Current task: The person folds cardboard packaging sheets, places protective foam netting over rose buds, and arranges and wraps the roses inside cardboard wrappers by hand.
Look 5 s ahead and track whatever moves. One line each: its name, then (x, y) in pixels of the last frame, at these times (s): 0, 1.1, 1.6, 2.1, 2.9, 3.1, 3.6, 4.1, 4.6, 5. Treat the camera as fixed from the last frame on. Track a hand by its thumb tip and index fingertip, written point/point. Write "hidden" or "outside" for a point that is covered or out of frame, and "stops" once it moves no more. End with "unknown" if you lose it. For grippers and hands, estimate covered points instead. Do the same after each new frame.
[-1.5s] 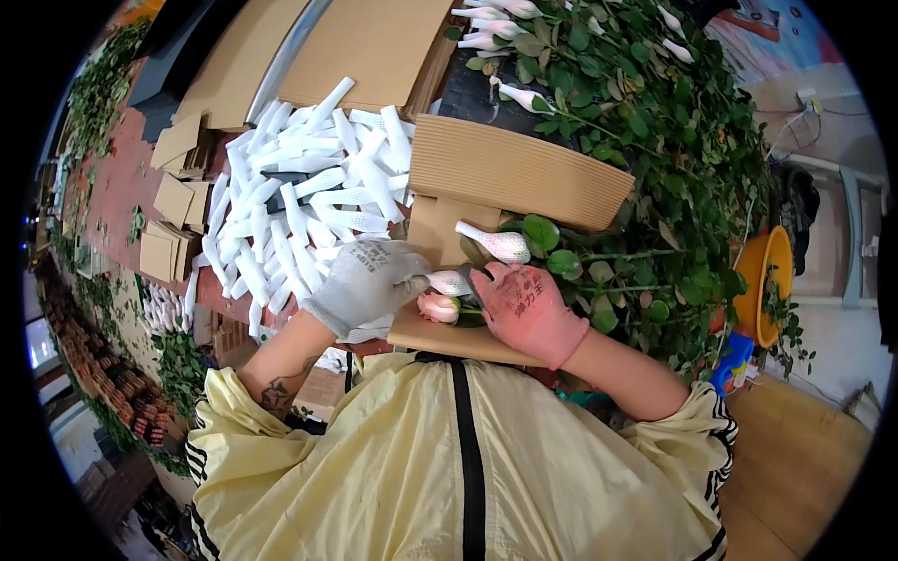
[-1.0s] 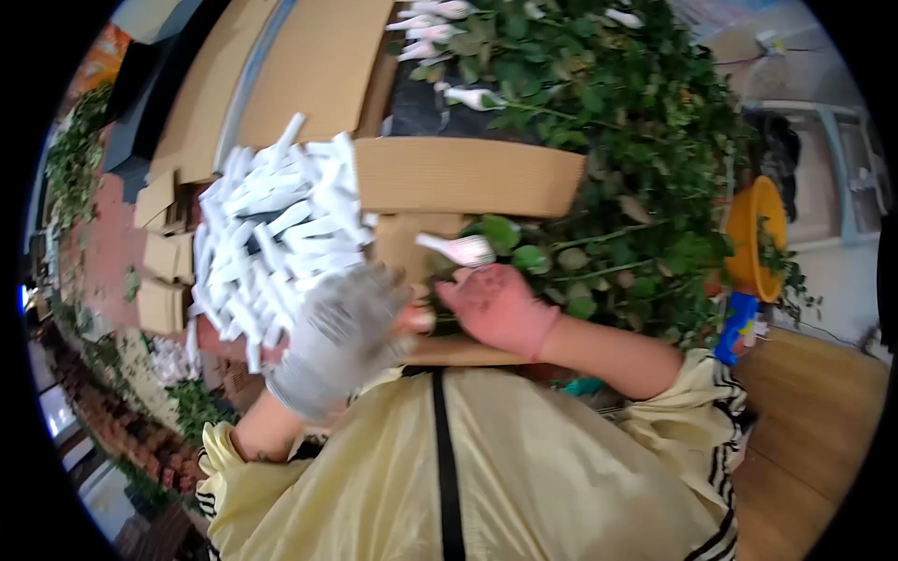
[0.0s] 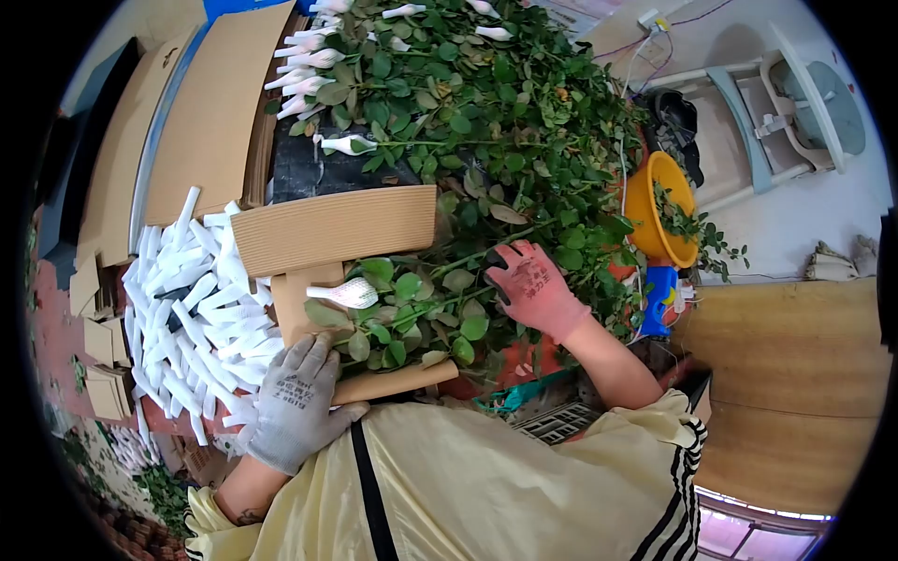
pink rose with leafy stem: (404, 283) (404, 283) (406, 295) (431, 274) (782, 234) (752, 159) (758, 179) (817, 222) (439, 258) (409, 276)
white foam net sleeve: (347, 293) (347, 293) (351, 307) (367, 286) (878, 286) (836, 161) (859, 197) (645, 232) (324, 299) (302, 323)
right hand: (503, 300)/(493, 271) (429, 311)/(425, 286) (414, 305)/(415, 282) (407, 303)/(414, 278) (851, 244)/(852, 238) (805, 178)/(811, 163) (827, 180)/(830, 177) unknown

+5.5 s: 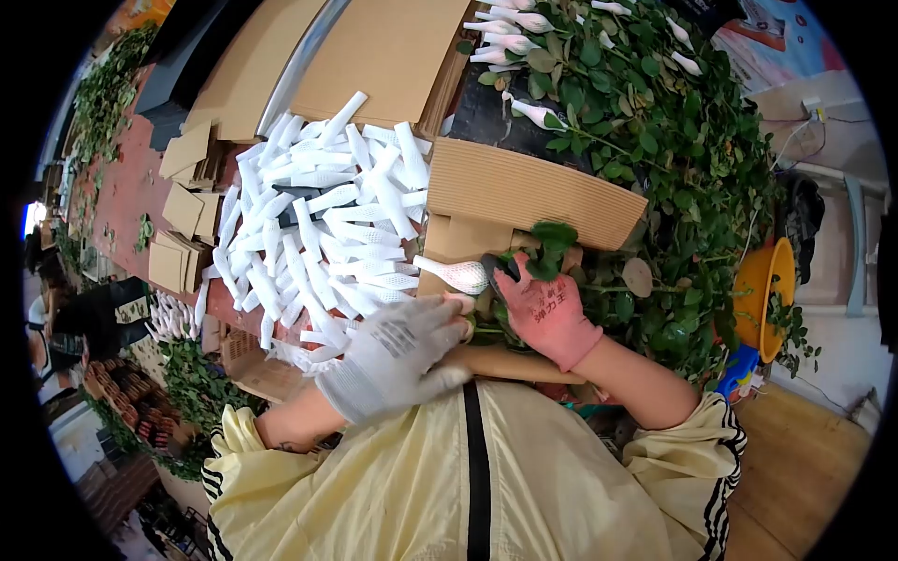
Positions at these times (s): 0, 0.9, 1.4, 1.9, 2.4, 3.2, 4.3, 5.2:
pink rose with leafy stem: (568, 273) (533, 266) (485, 275) (551, 266) (512, 280) (635, 282) stops
leafy rose with netted bud: (568, 128) (568, 128) (568, 128) (568, 128) (568, 128) (568, 128) (806, 132) (745, 223)
left hand: (460, 369)/(462, 319) (435, 360)/(450, 337) (378, 293)/(382, 269) (436, 284)/(434, 271) (387, 247)/(386, 226) (501, 360)/(483, 275) (503, 342)/(496, 279) (488, 352)/(481, 293)
right hand: (515, 300)/(496, 269) (517, 301)/(498, 273) (520, 295)/(496, 268) (533, 311)/(513, 275) (526, 311)/(513, 278) (526, 311)/(506, 276) (821, 191)/(826, 144) (755, 273)/(777, 238)

